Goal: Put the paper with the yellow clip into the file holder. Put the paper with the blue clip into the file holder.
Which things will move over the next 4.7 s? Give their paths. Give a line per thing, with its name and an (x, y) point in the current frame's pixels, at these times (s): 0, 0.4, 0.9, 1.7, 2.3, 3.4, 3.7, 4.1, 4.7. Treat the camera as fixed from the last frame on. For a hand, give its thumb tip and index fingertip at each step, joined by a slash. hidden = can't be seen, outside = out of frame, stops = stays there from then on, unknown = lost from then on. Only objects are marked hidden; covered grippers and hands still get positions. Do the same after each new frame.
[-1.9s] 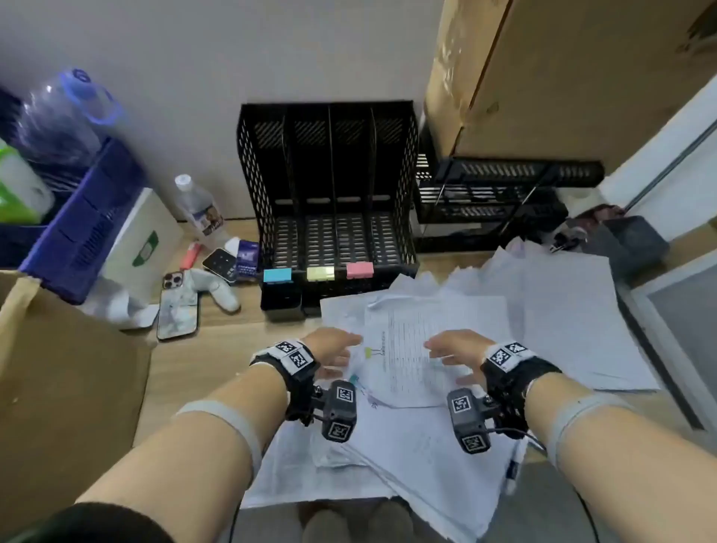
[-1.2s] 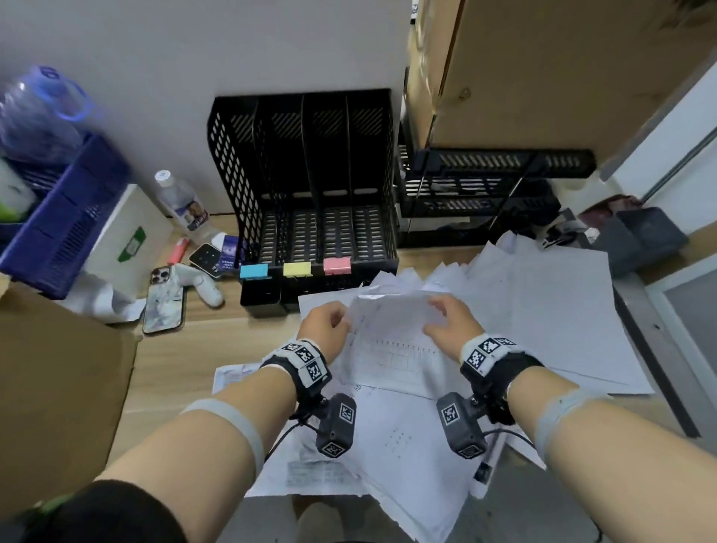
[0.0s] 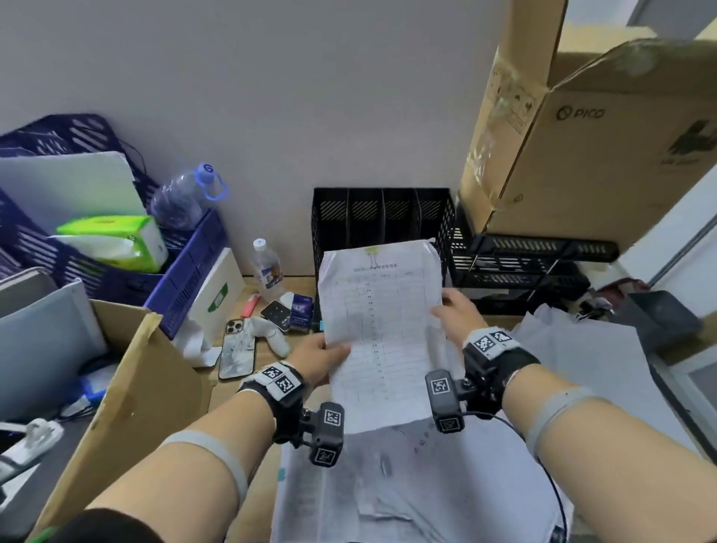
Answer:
printed form with yellow clip: (383, 334) (346, 265) (378, 226) (371, 271) stops
title-page document with blue clip: (465, 476) (465, 476) (465, 476) (465, 476) (454, 444) (372, 388) (333, 321) (303, 275) (337, 226)
left hand: (348, 349)/(352, 348) (312, 274)/(326, 255) (354, 289)/(355, 258) (361, 348)/(365, 350) (411, 440)/(407, 439) (345, 382)/(340, 379) (314, 354)/(312, 348) (280, 305)/(293, 284) (325, 288)/(312, 264)
right hand: (432, 311)/(425, 299) (372, 188)/(373, 215) (406, 207)/(384, 197) (403, 305)/(396, 302) (445, 435)/(451, 414) (412, 341)/(409, 341) (373, 289)/(374, 284) (321, 185)/(322, 214) (352, 205)/(339, 196)

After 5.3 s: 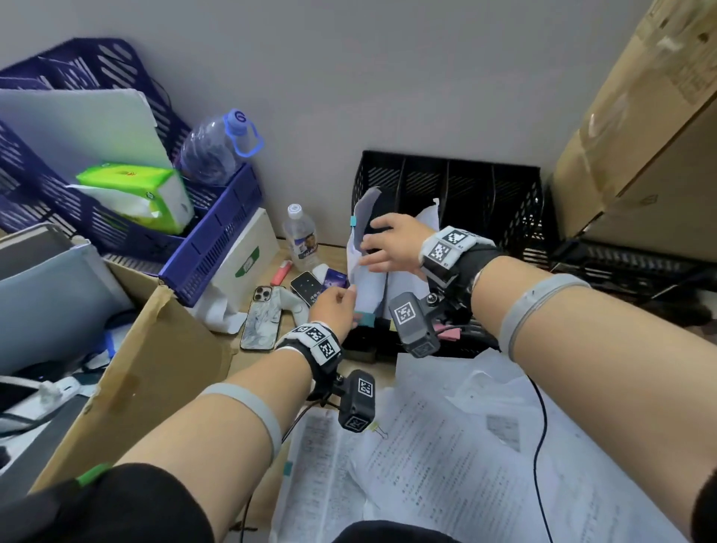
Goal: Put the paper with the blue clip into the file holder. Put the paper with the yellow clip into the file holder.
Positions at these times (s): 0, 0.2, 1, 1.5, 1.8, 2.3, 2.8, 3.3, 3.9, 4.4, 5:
printed form with yellow clip: (412, 280) (412, 280) (412, 280) (412, 280) (412, 280) (412, 280) (422, 229) (403, 235) (423, 265) stops
handwritten paper with yellow clip: (448, 470) (448, 470) (454, 483) (450, 463) (456, 402) (534, 297) (489, 268) (431, 230) (440, 263) hidden hidden
text-block paper with blue clip: hidden hidden hidden hidden (466, 468) (466, 468) (466, 468) (466, 468) (466, 468) (463, 463) (448, 459)
left hand: (357, 283)/(359, 301) (359, 329)/(360, 343) (379, 436)/(384, 436) (392, 400)/(391, 391) (418, 386)/(424, 388) (486, 346)/(502, 318) (422, 284)/(411, 266) (387, 268)/(389, 256) (416, 319)/(399, 317) (397, 431)/(380, 405) (413, 397)/(419, 398)
right hand: (365, 245)/(367, 230) (383, 280)/(375, 281) (455, 427)/(463, 392) (499, 413)/(497, 423) (515, 356)/(538, 343) (514, 318)/(511, 324) (500, 276)/(492, 271) (431, 251)/(433, 264) (428, 357)/(428, 376) (433, 461)/(436, 465) (482, 420)/(472, 405)

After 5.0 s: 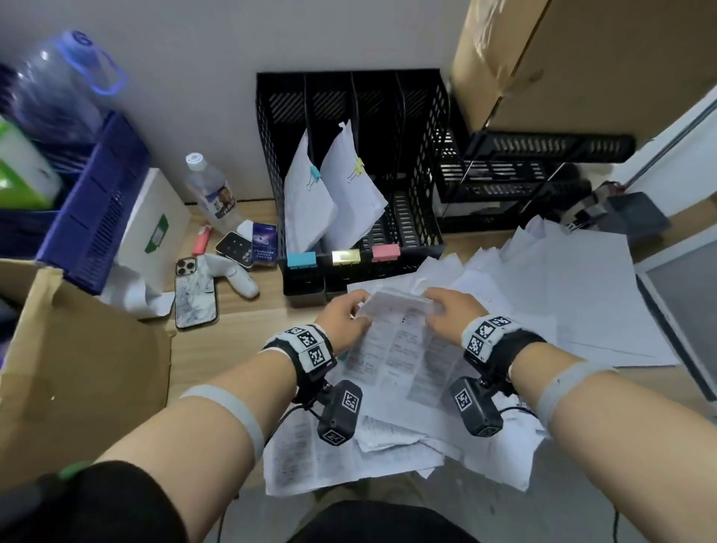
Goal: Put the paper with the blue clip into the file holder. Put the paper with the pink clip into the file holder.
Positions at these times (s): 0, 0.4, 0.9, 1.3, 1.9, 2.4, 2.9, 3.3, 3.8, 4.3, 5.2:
title-page document with blue clip: (306, 202) (306, 202) (306, 202) (306, 202) (302, 184) (288, 171) (270, 169) (274, 153) (279, 171) (306, 199) (306, 199)
text-block paper with blue clip: (412, 358) (408, 358) (396, 331) (399, 242) (407, 95) (351, 108) (298, 69) (299, 131) (291, 178) hidden hidden
left hand: (370, 316)/(375, 315) (340, 326)/(339, 322) (357, 337)/(357, 331) (370, 283)/(385, 269) (324, 240)/(329, 195) (304, 211)/(290, 188) (255, 193)/(254, 184) (263, 189)/(264, 179) (275, 198)/(277, 183) (320, 325)/(316, 332) (350, 315)/(350, 319)
right hand: (434, 317)/(423, 308) (449, 316)/(435, 316) (440, 288)/(435, 279) (343, 280)/(366, 262) (403, 133)/(395, 145) (354, 144)/(353, 133) (304, 127)/(301, 129) (303, 176)/(304, 198) (302, 219)/(307, 236) (373, 329)/(370, 336) (422, 315)/(422, 328)

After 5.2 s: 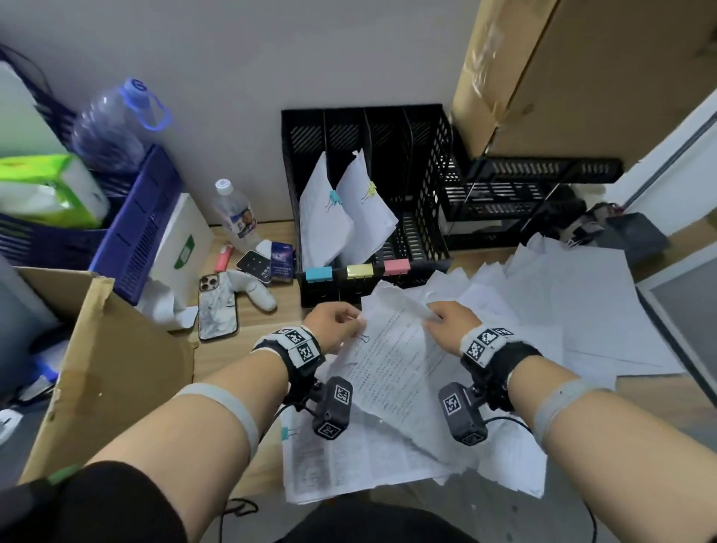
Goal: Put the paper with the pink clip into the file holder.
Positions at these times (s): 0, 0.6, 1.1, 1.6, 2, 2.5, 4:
text paper with pink clip: (401, 369) (404, 350) (443, 237) (452, 207) (434, 167) (405, 176) (402, 199)
left hand: (365, 323)/(365, 326) (361, 324)/(361, 320) (411, 266)/(408, 280) (407, 253)/(409, 233) (393, 258)/(387, 230) (370, 258)/(368, 231) (430, 363)/(422, 360)
right hand: (433, 323)/(433, 334) (450, 316)/(435, 315) (411, 262)/(428, 254) (468, 196)/(466, 195) (443, 153)/(437, 157) (412, 187)/(411, 208) (460, 356)/(451, 354)

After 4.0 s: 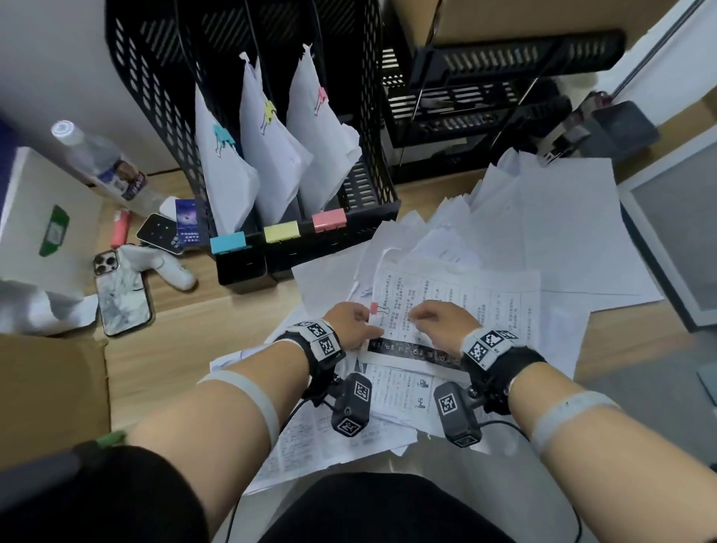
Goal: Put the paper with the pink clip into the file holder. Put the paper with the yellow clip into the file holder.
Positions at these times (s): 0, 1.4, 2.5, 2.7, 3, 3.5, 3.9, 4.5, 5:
text paper with pink clip: (322, 140) (322, 140) (291, 105) (286, 105) (280, 118) (272, 87) (299, 130) (317, 126) (317, 126)
black-striped paper with pink clip: (454, 319) (358, 286) (385, 132) (344, 95) (308, 10) (311, 50) (326, 130) hidden hidden
illustrated paper with yellow clip: (420, 397) (420, 397) (420, 397) (420, 397) (420, 397) (420, 397) (420, 397) (418, 380) (348, 379)
left hand: (382, 330)/(374, 326) (320, 304)/(327, 299) (321, 184)/(302, 140) (308, 154)/(276, 135) (308, 148)/(268, 144) (289, 140)/(268, 121) (326, 211)/(303, 185) (363, 367)/(350, 365) (308, 297)/(308, 298)
right hand: (416, 319)/(407, 315) (425, 226)/(422, 224) (391, 138)/(380, 121) (354, 104)/(343, 86) (322, 64)/(323, 48) (327, 132)/(327, 152) (344, 227)/(338, 240) (413, 370)/(403, 351) (413, 302)/(402, 304)

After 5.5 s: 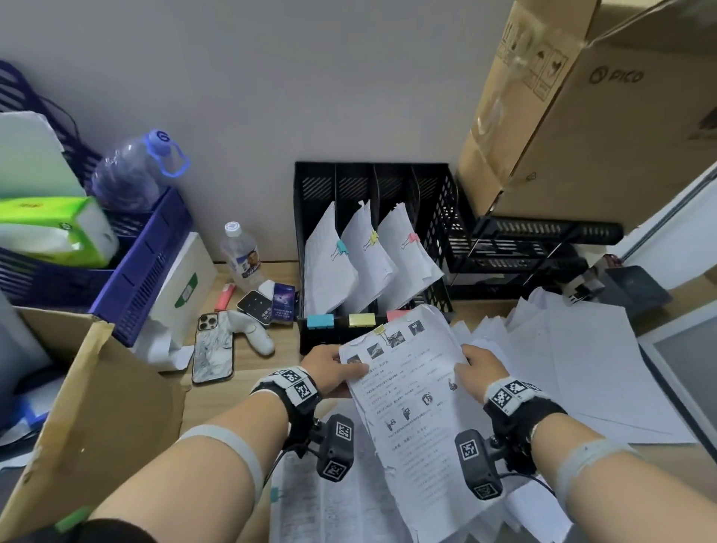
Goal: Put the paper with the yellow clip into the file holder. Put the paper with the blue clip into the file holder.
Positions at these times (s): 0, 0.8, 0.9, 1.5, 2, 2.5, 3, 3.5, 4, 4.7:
printed form with yellow clip: (367, 260) (367, 260) (367, 260) (366, 236) (343, 238) (337, 226) (365, 256) stops
illustrated paper with yellow clip: (420, 414) (423, 296) (433, 288) (483, 191) (400, 211) (357, 244) (382, 259) stops
densely printed paper with blue clip: (336, 493) (336, 493) (336, 493) (336, 493) (336, 493) (336, 493) (336, 493) (332, 488) (330, 470) (389, 445)
left hand: (366, 371)/(365, 365) (400, 305)/(405, 307) (411, 310)/(425, 318) (393, 297)/(405, 257) (346, 274)/(342, 257) (341, 272)/(340, 257) (363, 325)/(362, 312) (290, 462)/(267, 464) (304, 401)/(312, 393) (339, 381)/(340, 374)
right hand: (464, 371)/(453, 373) (418, 305)/(453, 271) (394, 301)/(426, 263) (491, 208)/(477, 205) (413, 217)/(405, 217) (380, 248)/(373, 260) (377, 326)/(369, 321) (357, 432)/(357, 414) (358, 409)/(351, 401) (439, 380)/(432, 380)

